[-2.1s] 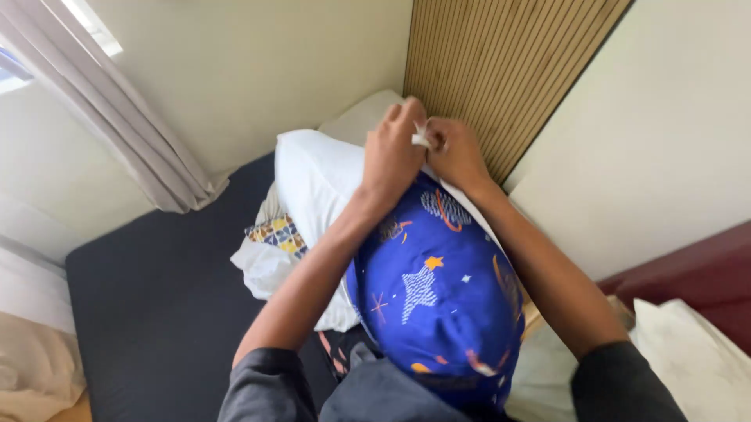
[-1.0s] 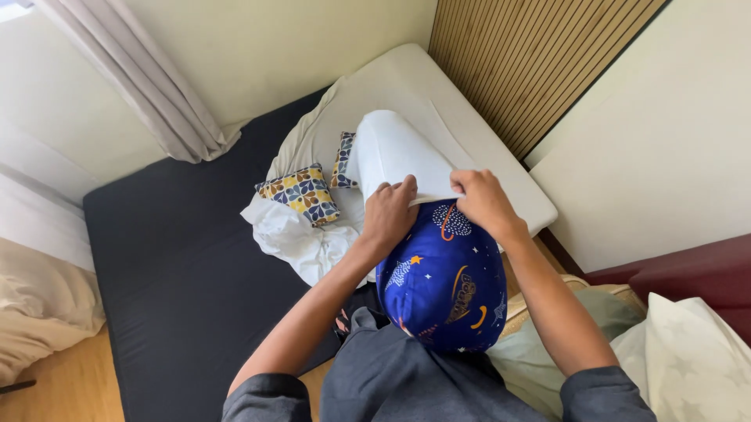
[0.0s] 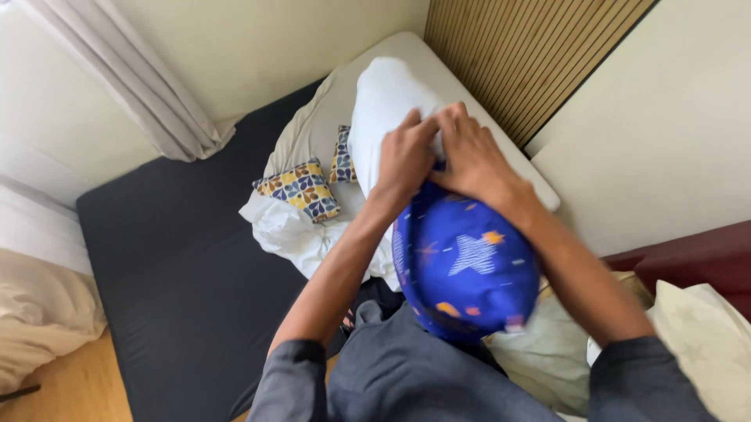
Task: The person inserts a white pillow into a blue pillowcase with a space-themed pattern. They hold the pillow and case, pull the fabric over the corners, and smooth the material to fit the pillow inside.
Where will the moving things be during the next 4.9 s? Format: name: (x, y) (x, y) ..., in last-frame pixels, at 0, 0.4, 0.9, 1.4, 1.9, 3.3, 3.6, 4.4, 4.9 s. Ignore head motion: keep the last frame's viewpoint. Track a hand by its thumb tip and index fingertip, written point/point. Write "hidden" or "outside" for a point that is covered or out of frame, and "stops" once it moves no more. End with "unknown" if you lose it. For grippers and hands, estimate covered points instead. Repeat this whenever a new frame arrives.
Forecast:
blue space-patterned pillow: (458, 240) (461, 261) (461, 274) (465, 278) (464, 269) (511, 260) (509, 240) (445, 313) (440, 325)
white pillowcase: (385, 111) (385, 112) (417, 140) (387, 132) (405, 129) (376, 119) (420, 87) (419, 176) (389, 167)
left hand: (428, 141)/(434, 134) (451, 151)/(460, 131) (443, 202)/(428, 192) (410, 176)/(417, 168) (375, 182)/(386, 166) (452, 130)/(459, 109) (398, 175)/(408, 147) (376, 208)/(392, 194) (390, 195)/(404, 186)
right hand: (433, 169)/(439, 129) (460, 155)/(462, 133) (438, 208)/(443, 164) (446, 178)/(435, 165) (482, 156)/(462, 149) (461, 159)/(455, 114) (543, 104)/(552, 104) (445, 202)/(452, 212) (432, 215)/(430, 191)

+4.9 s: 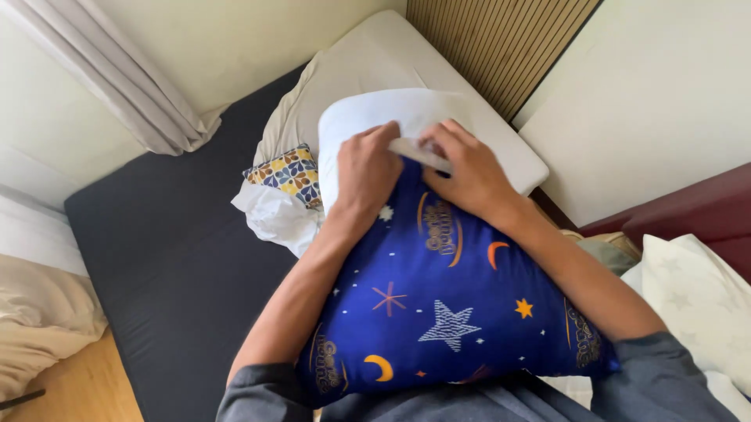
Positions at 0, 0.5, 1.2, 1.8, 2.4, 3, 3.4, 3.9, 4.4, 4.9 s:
blue space-patterned pillow: (440, 275) (425, 279) (446, 236) (451, 237) (446, 227) (415, 218) (417, 214) (450, 200) (461, 222) (439, 224)
white pillowcase: (381, 123) (374, 142) (357, 127) (372, 133) (339, 132) (309, 122) (346, 86) (439, 74) (402, 86) (391, 114)
left hand: (383, 152)/(397, 142) (430, 188)/(412, 184) (399, 132)/(407, 123) (395, 185)/(387, 172) (415, 123)/(415, 114) (414, 111)/(408, 104) (433, 111)/(408, 112) (417, 142)/(411, 120) (430, 129)/(440, 132) (437, 140)/(440, 154)
right hand: (426, 169)/(423, 144) (442, 173)/(429, 172) (448, 152)/(439, 111) (460, 121)/(468, 122) (430, 223)/(416, 161) (394, 175)/(397, 150) (421, 103)/(436, 107) (506, 88)/(521, 102) (446, 162)/(463, 134) (419, 199)/(420, 186)

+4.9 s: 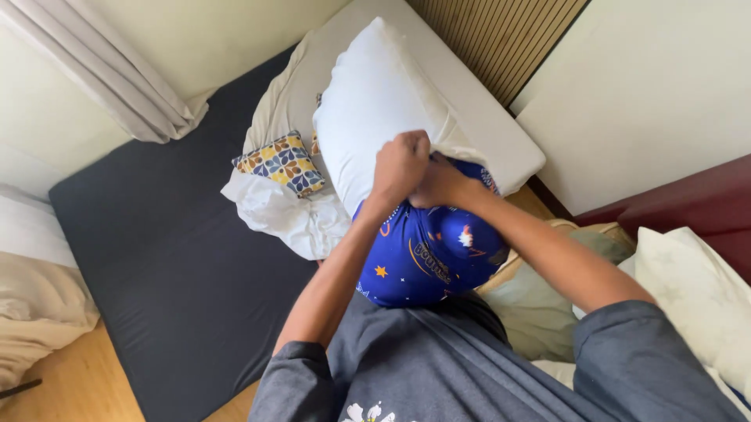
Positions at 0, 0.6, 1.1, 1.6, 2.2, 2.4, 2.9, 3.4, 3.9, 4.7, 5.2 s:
blue space-patterned pillow: (428, 223) (408, 193) (433, 156) (405, 168) (395, 166) (410, 171) (439, 238) (437, 237) (438, 280) (423, 294) (430, 309)
white pillowcase: (378, 108) (329, 68) (344, 46) (277, 78) (318, 50) (357, 52) (341, 154) (336, 157) (379, 152) (381, 156) (409, 145)
left hand: (425, 137)/(429, 151) (400, 61)/(387, 82) (410, 64)/(405, 84) (414, 37)/(400, 67) (369, 108)/(347, 96) (347, 130)/(340, 124) (434, 147)/(431, 140) (445, 148)/(439, 141) (455, 198)/(436, 197) (400, 167)/(421, 123) (409, 145)/(459, 130)
right hand: (409, 196)/(410, 182) (375, 178)/(365, 148) (411, 151)/(408, 154) (389, 92)/(415, 59) (384, 91)/(412, 101) (428, 96)/(451, 108) (466, 154)/(444, 137) (453, 166)/(437, 143) (482, 226)/(467, 206) (443, 192)/(420, 192) (463, 219)/(439, 216)

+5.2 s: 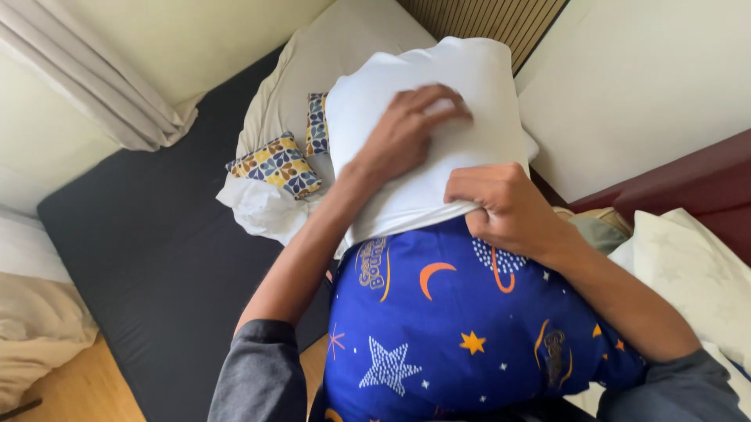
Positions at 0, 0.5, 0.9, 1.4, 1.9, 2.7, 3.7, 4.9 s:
blue space-patterned pillow: (452, 299) (461, 304) (466, 314) (466, 317) (452, 319) (445, 329) (464, 316) (485, 303)
white pillowcase: (422, 135) (432, 141) (429, 137) (436, 161) (440, 209) (441, 220) (457, 202) (488, 170)
left hand: (419, 136)/(471, 117) (445, 129)/(457, 123) (449, 125)/(463, 113) (474, 139)/(472, 143) (441, 165)/(447, 171) (455, 165)/(457, 167) (470, 125)/(470, 127) (440, 119)/(452, 100)
right hand: (483, 207)/(459, 205) (497, 208)/(471, 203) (474, 241)/(453, 231) (486, 145)/(483, 140) (459, 204)/(466, 201) (452, 136)/(450, 144) (484, 134)/(483, 141) (515, 121)/(505, 131)

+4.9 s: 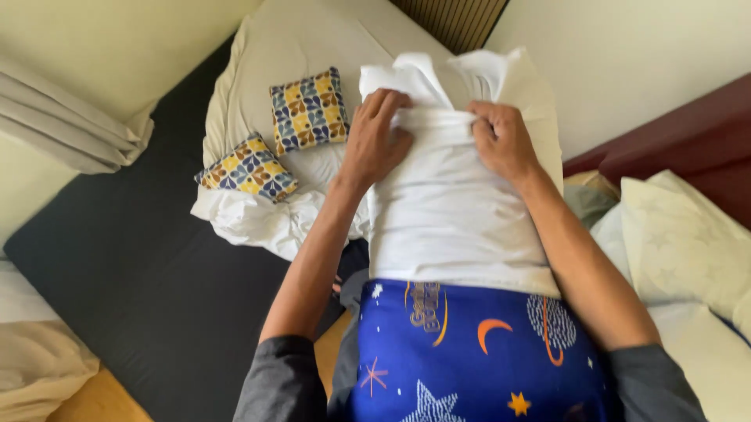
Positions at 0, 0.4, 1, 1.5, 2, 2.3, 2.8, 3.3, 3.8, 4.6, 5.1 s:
blue space-patterned pillow: (469, 328) (477, 321) (502, 309) (519, 289) (531, 281) (537, 276) (544, 274) (547, 264) (541, 276) (548, 263) (539, 265)
white pillowcase: (458, 182) (458, 163) (484, 143) (486, 132) (506, 111) (512, 101) (520, 97) (515, 91) (508, 99) (491, 93) (510, 68)
left hand: (399, 132)/(408, 112) (405, 91)/(416, 102) (445, 83)/(451, 80) (467, 86)/(473, 99) (461, 89)/(482, 63) (467, 61)/(468, 62) (480, 49)/(491, 36) (465, 39)/(470, 38) (477, 65)/(483, 65) (477, 63)/(486, 28) outside
right hand: (482, 123)/(472, 135) (492, 106)/(484, 105) (510, 97)/(492, 103) (502, 94)/(498, 103) (538, 66)/(527, 81) (547, 52)/(532, 68) (566, 48)/(558, 63) (519, 31)/(514, 23) (533, 43)/(523, 67) (496, 36)/(505, 41) outside

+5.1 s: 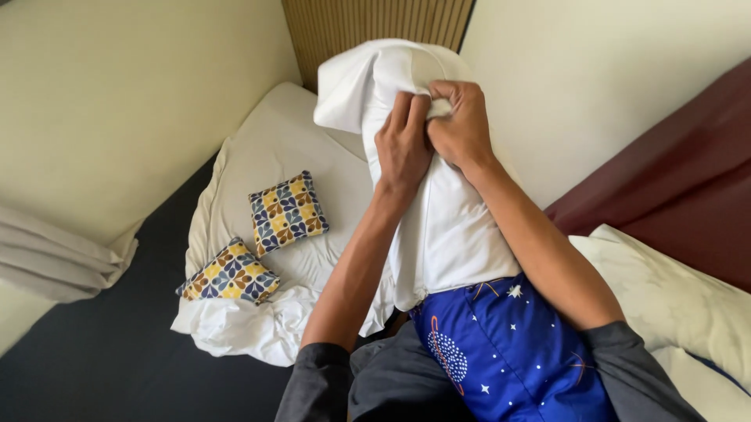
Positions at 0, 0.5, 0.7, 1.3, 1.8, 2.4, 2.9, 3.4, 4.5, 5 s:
blue space-patterned pillow: (495, 334) (480, 347) (487, 343) (491, 380) (485, 393) (486, 401) (485, 412) (497, 420) (486, 400) (480, 399)
white pillowcase: (434, 176) (447, 166) (464, 175) (451, 259) (457, 291) (448, 311) (448, 318) (437, 323) (436, 316) (435, 308)
left hand: (424, 112)/(429, 111) (484, 56)/(497, 51) (463, 139)/(475, 131) (460, 209)/(463, 218) (455, 260)/(461, 256) (455, 266)/(453, 266) (445, 282)/(446, 286) (466, 291)/(471, 295) (422, 276)/(422, 275) (429, 266)/(426, 261)
right hand: (444, 125)/(427, 121) (501, 83)/(502, 72) (485, 146)/(477, 132) (477, 223)/(481, 215) (475, 252)/(475, 253) (457, 261)/(455, 261) (470, 283)/(467, 288) (482, 271)/(478, 277) (451, 283)/(449, 281) (438, 261)/(433, 256)

